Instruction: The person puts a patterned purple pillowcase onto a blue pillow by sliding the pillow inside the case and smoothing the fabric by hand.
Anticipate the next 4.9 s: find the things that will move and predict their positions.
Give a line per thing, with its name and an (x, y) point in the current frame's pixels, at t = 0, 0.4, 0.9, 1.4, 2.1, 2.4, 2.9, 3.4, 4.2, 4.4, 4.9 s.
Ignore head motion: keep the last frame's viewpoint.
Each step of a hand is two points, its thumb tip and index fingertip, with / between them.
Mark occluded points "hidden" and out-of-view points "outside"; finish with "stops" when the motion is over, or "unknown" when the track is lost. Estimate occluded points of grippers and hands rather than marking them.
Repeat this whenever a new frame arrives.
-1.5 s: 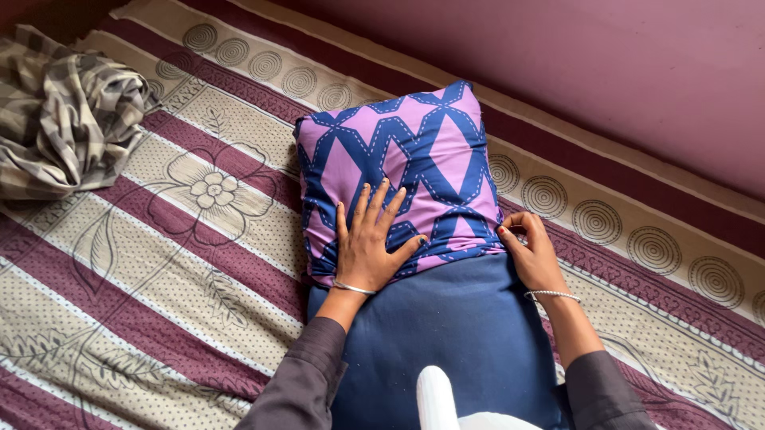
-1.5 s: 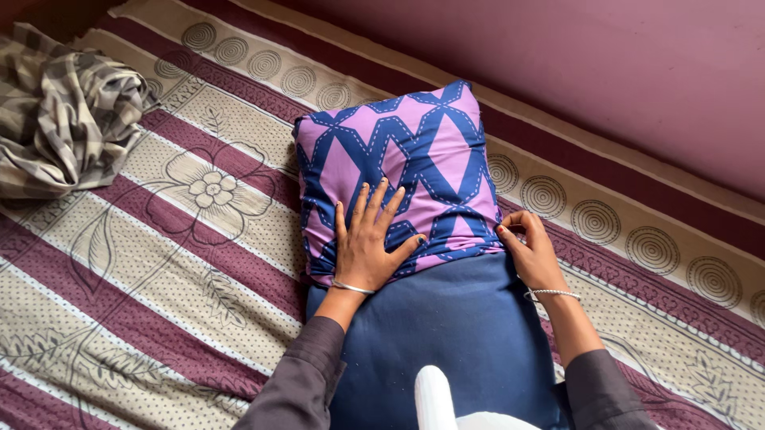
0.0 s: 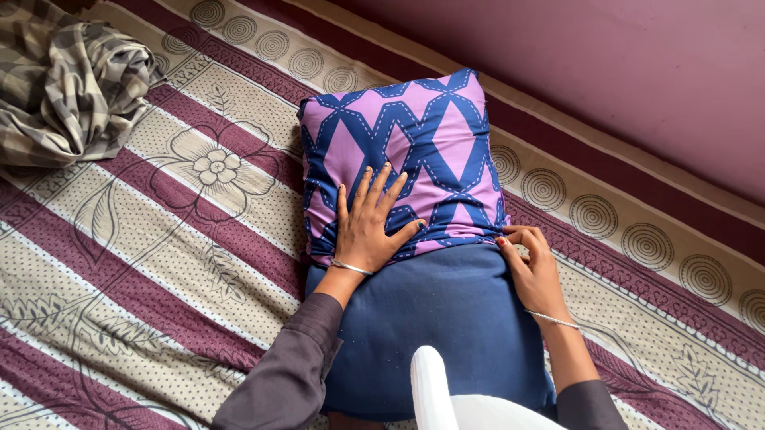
purple patterned pillowcase: (402, 170) (401, 171) (403, 174) (400, 174) (410, 179) (409, 186) (408, 190) (407, 195) (418, 175) (413, 178) (407, 175)
blue pillow: (430, 317) (430, 319) (432, 322) (424, 325) (415, 323) (415, 332) (411, 335) (410, 349) (408, 337) (408, 336) (406, 326)
left hand: (422, 226)/(405, 175) (421, 225)/(404, 174) (416, 217)/(403, 177) (406, 262)/(390, 211) (381, 258)/(366, 261) (382, 266)/(369, 276) (339, 246)/(326, 234) (345, 240)/(323, 239) (366, 230)/(344, 185) (338, 237)/(318, 218) (356, 262)/(346, 244)
right hand: (501, 242)/(502, 245) (479, 244)/(485, 231) (478, 242)/(489, 242) (456, 256)/(457, 222) (479, 273)/(483, 264) (467, 266)/(483, 269) (437, 262)/(443, 235) (437, 234)/(446, 215) (392, 275)/(405, 226) (395, 279)/(412, 236) (447, 252)/(464, 260)

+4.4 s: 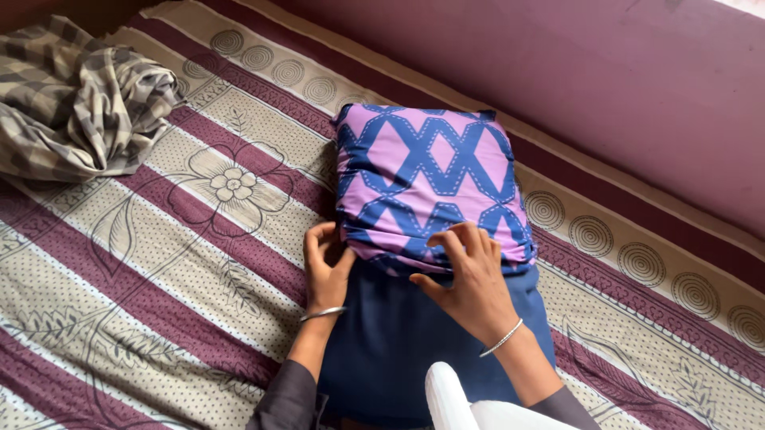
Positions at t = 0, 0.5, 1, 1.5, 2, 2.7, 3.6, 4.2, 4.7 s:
purple patterned pillowcase: (430, 189) (426, 185) (423, 180) (424, 185) (427, 189) (428, 198) (420, 199) (417, 202) (421, 195)
left hand: (357, 243)/(339, 225) (376, 264)/(368, 247) (373, 246)/(370, 242) (385, 258)/(372, 258) (350, 250)/(343, 243) (368, 237)/(350, 230) (406, 251)/(387, 204) (400, 255)/(377, 211) (397, 190)/(371, 154)
right hand: (415, 279)/(431, 239) (461, 256)/(478, 262) (419, 265)/(440, 235) (481, 250)/(494, 228) (526, 275)/(527, 237) (533, 285)/(527, 236) (455, 255)/(488, 209) (479, 261)/(486, 209) (461, 201)/(464, 163)

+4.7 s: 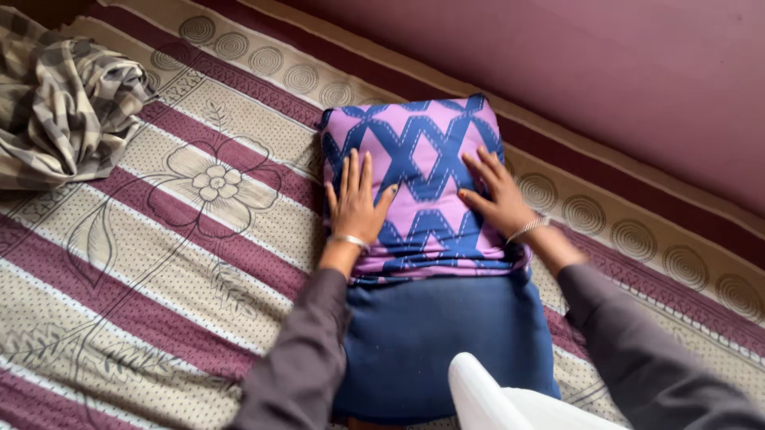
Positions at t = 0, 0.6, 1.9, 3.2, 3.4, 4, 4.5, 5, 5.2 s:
blue pillow: (442, 332) (445, 298) (449, 316) (463, 313) (462, 312) (471, 303) (473, 305) (466, 304) (463, 311)
left hand: (394, 187)/(366, 151) (385, 217)/(358, 183) (382, 217)/(355, 186) (414, 220)/(387, 181) (414, 220)/(387, 182) (414, 223)/(387, 183) (412, 222)/(385, 182) (404, 226)/(378, 187) (378, 236)/(351, 201)
right hand: (460, 196)/(462, 156) (470, 199)/(463, 179) (492, 223)/(501, 211) (479, 213)/(490, 193) (478, 221)/(504, 192) (498, 243)/(502, 242) (463, 259)/(471, 244) (482, 282)/(479, 272) (525, 256)/(530, 235)

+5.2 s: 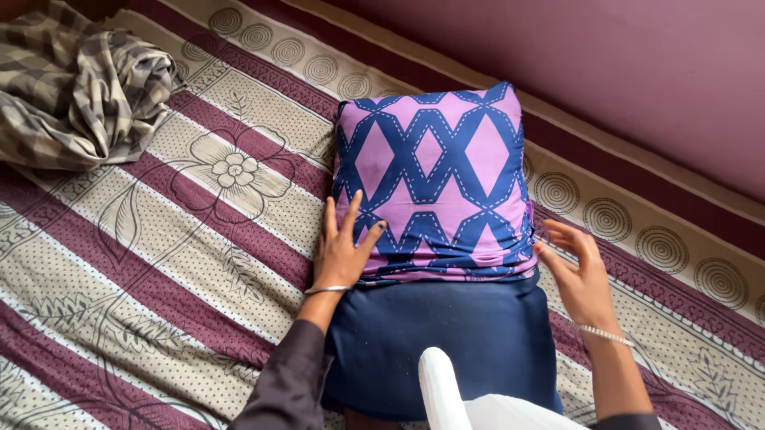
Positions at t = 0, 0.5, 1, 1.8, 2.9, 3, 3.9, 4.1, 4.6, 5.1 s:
purple patterned pillowcase: (432, 188) (444, 158) (629, 0) (360, 117) (356, 108) (357, 111) (369, 150) (370, 153) (374, 156) (375, 159)
blue pillow: (440, 330) (479, 341) (659, 304) (382, 272) (372, 266) (372, 266) (372, 266) (382, 285) (409, 294) (409, 298)
left hand: (382, 227)/(356, 189) (400, 218)/(353, 180) (455, 143)/(428, 90) (323, 200)/(270, 176) (292, 188)/(287, 178) (285, 197)/(282, 191) (345, 221)/(338, 214) (371, 221)/(342, 164) (390, 266)/(372, 176) (371, 229)/(360, 192)
right hand: (540, 252)/(547, 229) (525, 199)/(524, 189) (650, 52)/outside (467, 216)/(474, 206) (440, 180)/(442, 174) (447, 175)/(452, 168) (456, 201)/(460, 197) (472, 211)/(476, 212) (459, 200)/(460, 181) (464, 211)/(467, 197)

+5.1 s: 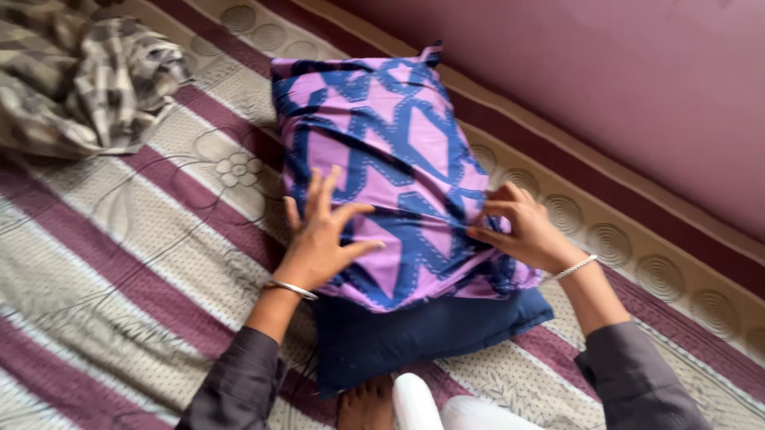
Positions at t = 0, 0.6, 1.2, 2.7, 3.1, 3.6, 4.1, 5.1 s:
blue pillow: (421, 334) (424, 339) (424, 339) (424, 339) (424, 339) (430, 336) (443, 339) (437, 343)
left hand: (378, 253)/(367, 214) (385, 260)/(381, 244) (344, 221)/(335, 222) (366, 224)/(349, 237) (359, 238)/(342, 248) (431, 243)/(417, 205) (449, 289)/(440, 231) (449, 286)/(440, 238)
right hand: (473, 239)/(476, 224) (468, 256)/(473, 249) (435, 230)/(429, 188) (447, 228)/(458, 235) (463, 225)/(464, 224) (488, 210)/(488, 209) (504, 246)/(513, 252) (500, 239)/(502, 234)

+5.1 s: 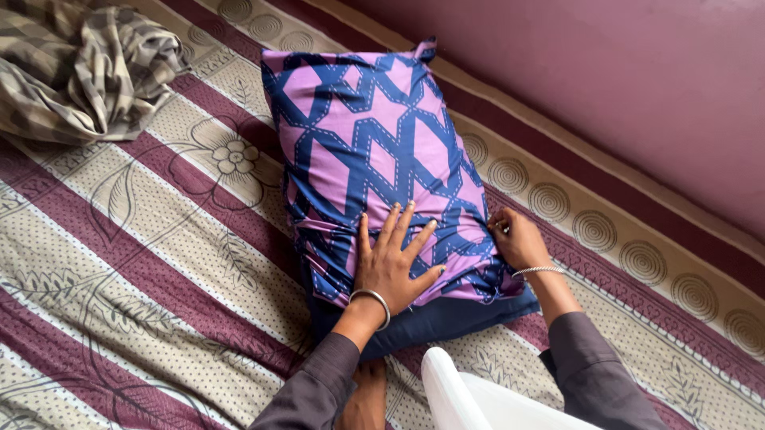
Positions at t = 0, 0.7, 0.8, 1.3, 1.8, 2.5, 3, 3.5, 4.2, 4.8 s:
purple patterned pillowcase: (380, 179) (374, 178) (376, 175) (393, 150) (410, 128) (422, 127) (424, 128) (423, 129) (410, 120) (419, 124)
blue pillow: (430, 322) (417, 322) (417, 325) (404, 295) (408, 260) (410, 256) (406, 253) (407, 259) (382, 243) (406, 253)
left hand: (441, 269)/(434, 222) (421, 254)/(414, 216) (372, 239)/(360, 206) (345, 193)/(340, 173) (321, 203)/(317, 186) (338, 203)/(336, 188) (338, 190)/(340, 183) (343, 227)/(334, 191) (350, 215)/(326, 181) (325, 214)/(325, 201)
right hand: (491, 227)/(494, 222) (471, 224)/(480, 224) (475, 227)/(484, 226) (495, 204)/(505, 210) (481, 182)/(498, 174) (420, 214)/(421, 191) (421, 213)/(422, 190) (420, 216)/(419, 189) (373, 194)/(373, 186) (427, 188)/(427, 183)

